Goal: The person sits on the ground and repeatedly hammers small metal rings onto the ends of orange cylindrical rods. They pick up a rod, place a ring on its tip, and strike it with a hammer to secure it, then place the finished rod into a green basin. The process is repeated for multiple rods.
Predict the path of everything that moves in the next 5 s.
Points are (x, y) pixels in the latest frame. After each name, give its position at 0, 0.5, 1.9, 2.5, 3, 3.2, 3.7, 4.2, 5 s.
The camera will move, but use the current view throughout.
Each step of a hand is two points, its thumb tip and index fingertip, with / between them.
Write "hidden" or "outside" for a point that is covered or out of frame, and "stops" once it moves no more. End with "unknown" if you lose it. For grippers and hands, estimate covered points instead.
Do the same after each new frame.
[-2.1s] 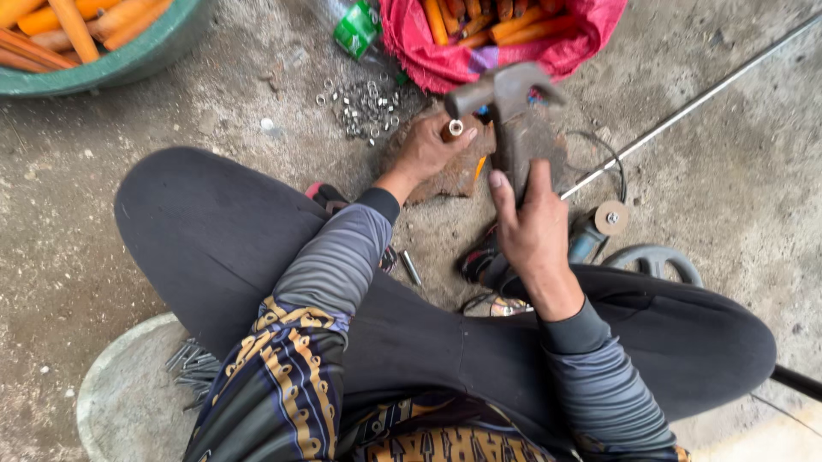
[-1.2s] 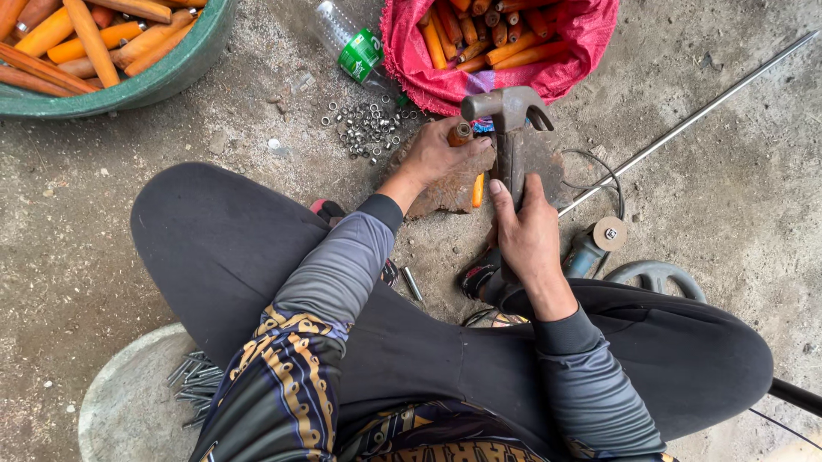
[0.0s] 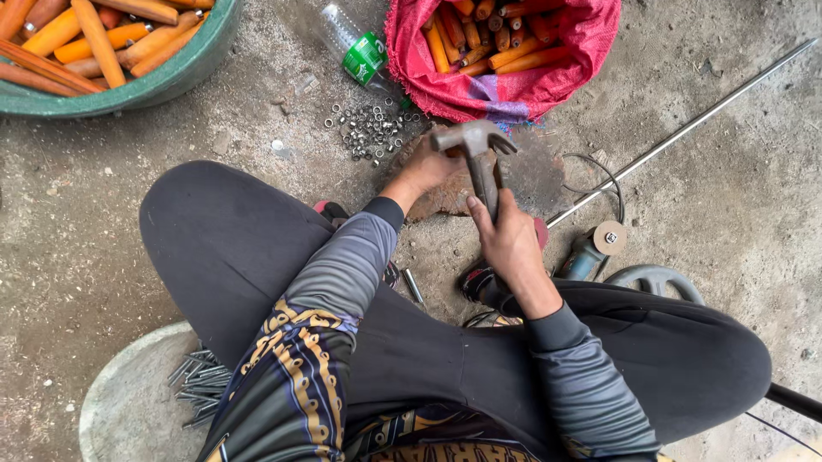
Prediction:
claw hammer: (482, 167) (513, 149) (496, 166) (517, 153) (482, 180) (511, 156) (519, 149) (477, 171) (512, 153)
left hand: (472, 161)/(469, 145) (484, 137)/(485, 120) (478, 154)/(480, 135) (485, 157)/(482, 141) (476, 156)/(477, 145) (477, 158)/(471, 155) (467, 150)/(457, 149) (460, 159)/(461, 144) (469, 163)/(468, 147)
right hand: (472, 203)/(496, 211) (497, 192)/(512, 205) (483, 201)/(501, 211) (501, 191)/(517, 205) (470, 207)/(495, 213) (496, 194)/(512, 207) (500, 195)/(523, 207) (467, 204)/(490, 207) (491, 204)/(512, 213)

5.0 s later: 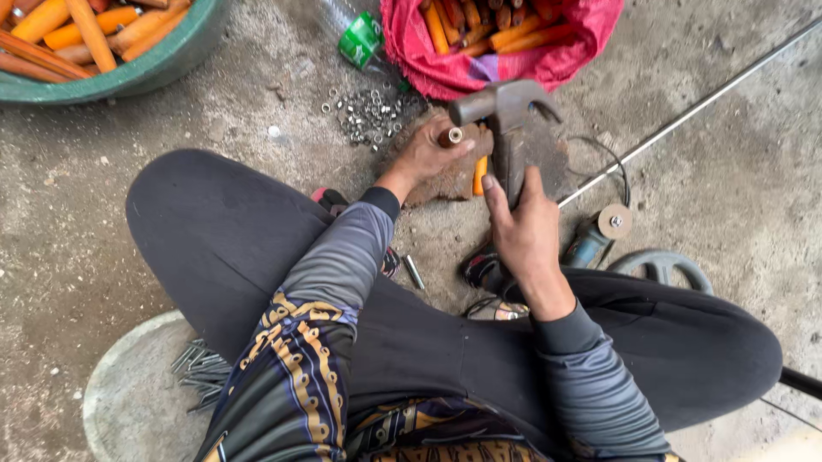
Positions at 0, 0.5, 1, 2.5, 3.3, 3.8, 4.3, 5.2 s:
claw hammer: (510, 135) (513, 141) (508, 137) (512, 185) (470, 164) (451, 152) stops
orange wooden rod: (448, 139) (443, 150) (457, 126) (469, 171) outside hidden hidden hidden
orange wooden rod: hidden hidden hidden hidden hidden outside (424, 14) (467, 105)
left hand: (470, 149)/(469, 133) (473, 131)/(459, 113) (483, 136)/(482, 120) (498, 128)/(491, 121) outside (391, 44)/(365, 22) (386, 95)/(369, 80) (339, 130)/(341, 123)
right hand: (490, 189)/(513, 197) (490, 182)/(505, 194) (486, 176)/(505, 189) (494, 171)/(485, 191) (463, 177)/(478, 169) (462, 89)/(467, 92) (422, 32)/(441, 24) (471, 192)/(466, 183)

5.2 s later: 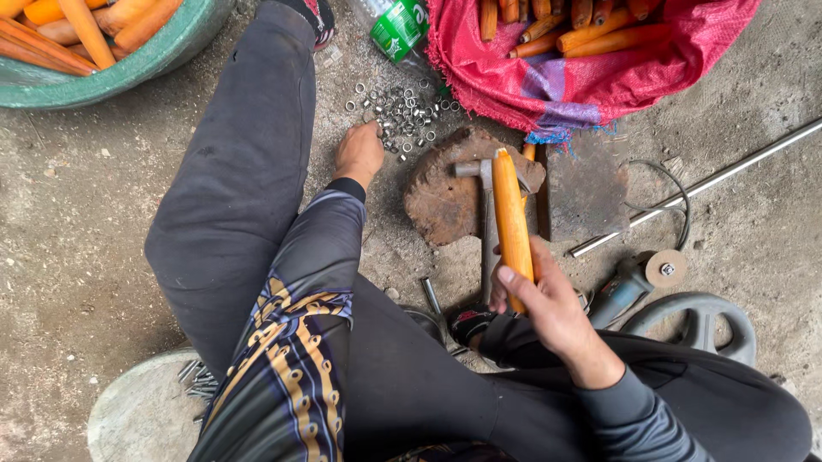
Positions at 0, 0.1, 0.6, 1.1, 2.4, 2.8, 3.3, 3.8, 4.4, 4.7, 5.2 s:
claw hammer: (489, 205) (489, 205) (489, 205) (489, 205) (484, 190) (579, 179) (543, 218) (539, 222) (553, 218) (607, 208) (580, 211)
orange wooden rod: (511, 228) (520, 243) (524, 205) (536, 227) (447, 162) (506, 184) (512, 215) (503, 214) (498, 221) (494, 226) (507, 210)
small metal ring: hidden hidden hidden (463, 131) (422, 126) (507, 160) hidden hidden hidden (531, 155) (518, 182)
left hand: (373, 145)/(376, 135) (373, 142)/(370, 140) (378, 148)/(361, 146) (447, 135)/(463, 119) (465, 134)/(447, 141) (527, 171)/(509, 175) (532, 199)/(530, 170) (522, 193)/(537, 171) (530, 187)/(534, 153) (544, 187)/(527, 167) (540, 197)/(538, 182)
right hand: (502, 274)/(498, 256) (501, 282)/(496, 262) (495, 263)/(495, 245) (501, 255)/(509, 241) (474, 231)/(508, 218) (561, 228)/(556, 244) (532, 251)/(560, 261) (526, 258)/(555, 265) (536, 259)/(558, 270) (582, 252)/(574, 267) (559, 263)/(564, 277)

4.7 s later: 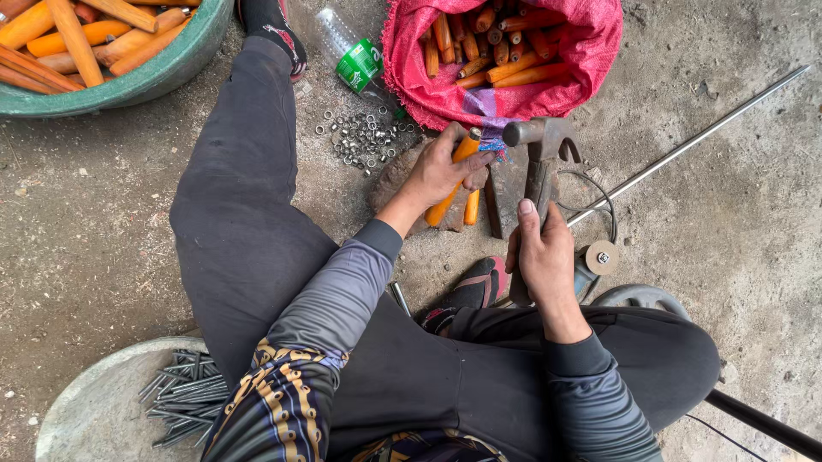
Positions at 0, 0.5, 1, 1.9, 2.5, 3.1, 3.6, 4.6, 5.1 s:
claw hammer: (539, 169) (519, 174) (487, 183) (527, 171) (485, 186) (481, 179) (512, 209) (466, 201) (490, 154)
orange wooden rod: (452, 180) (461, 162) (460, 168) (445, 159) hidden hidden (461, 166) outside outside
small metal ring: (475, 133) (467, 157) (462, 147) (453, 129) hidden hidden (464, 102) hidden hidden
left hand: (489, 159)/(473, 146) (486, 167)/(483, 156) (479, 171)/(480, 155) (480, 145)/(463, 141) (472, 168)/(469, 153) (461, 156)/(462, 135) (483, 130)/(468, 128) (295, 58)/(299, 59) (376, 140)/(373, 124)
right hand: (524, 199)/(520, 217) (507, 211)/(513, 226) (481, 214)/(501, 223) (514, 202)/(508, 214) (474, 212)/(499, 218) (474, 207)/(492, 213) (501, 198)/(486, 219) (454, 230)/(471, 222) (484, 154)/(488, 156)

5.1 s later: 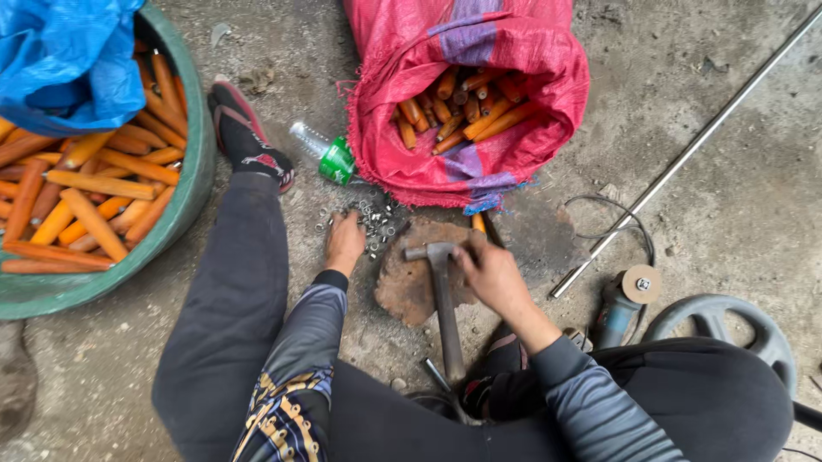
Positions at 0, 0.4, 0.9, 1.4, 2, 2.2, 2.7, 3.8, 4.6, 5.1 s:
claw hammer: (442, 285) (442, 285) (442, 285) (442, 285) (442, 285) (442, 285) (442, 285) (458, 247) (465, 257) (468, 260)
orange wooden rod: hidden (412, 121) (442, 150) (443, 190) (443, 257) (457, 258) (459, 259) (413, 222) (430, 226) (439, 229)
small metal ring: hidden hidden hidden hidden (401, 221) (419, 220) (421, 224) (411, 214) hidden hidden
left hand: (362, 230)/(356, 214) (364, 236)/(355, 231) (353, 222)/(348, 215) (408, 185)/(400, 183) (390, 221)/(401, 211) (410, 220)/(418, 211) (418, 227)/(424, 217) (442, 217)/(430, 225) (455, 226)/(453, 208) (460, 229)/(455, 212)
right hand: (456, 251)/(464, 248) (405, 133)/(417, 114) (446, 163)/(441, 182) (425, 280)/(421, 268) (457, 292)/(471, 272) (469, 291)/(480, 272) (471, 292)/(478, 270) (452, 276)/(469, 269) (461, 291)/(487, 282) (461, 290)/(485, 282)

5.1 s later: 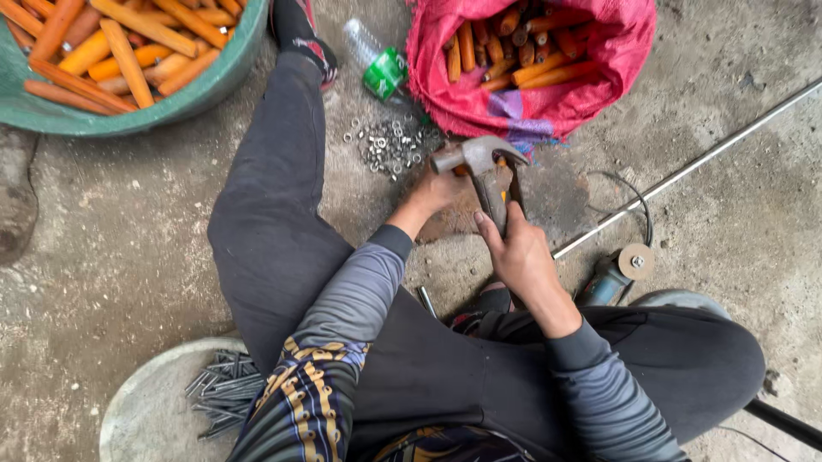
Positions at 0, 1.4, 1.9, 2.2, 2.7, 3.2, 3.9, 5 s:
claw hammer: (488, 186) (537, 164) (529, 173) (516, 186) (515, 199) (511, 200) (486, 200) (533, 180)
small metal ring: hidden (473, 129) (468, 154) hidden hidden hidden hidden (479, 138)
left hand: (480, 173)/(479, 156) (489, 157)/(473, 139) (493, 167)/(493, 152) (492, 175)/(491, 163) (486, 183)/(488, 174) (490, 182)/(491, 173) (482, 182)/(484, 169) (487, 156)/(478, 144)
right hand: (476, 211)/(499, 212) (522, 200)/(532, 208) (514, 209)/(527, 225) (502, 223)/(519, 235) (497, 234)/(516, 239) (493, 227)/(518, 232) (477, 225)/(502, 230) (518, 210)/(518, 222)

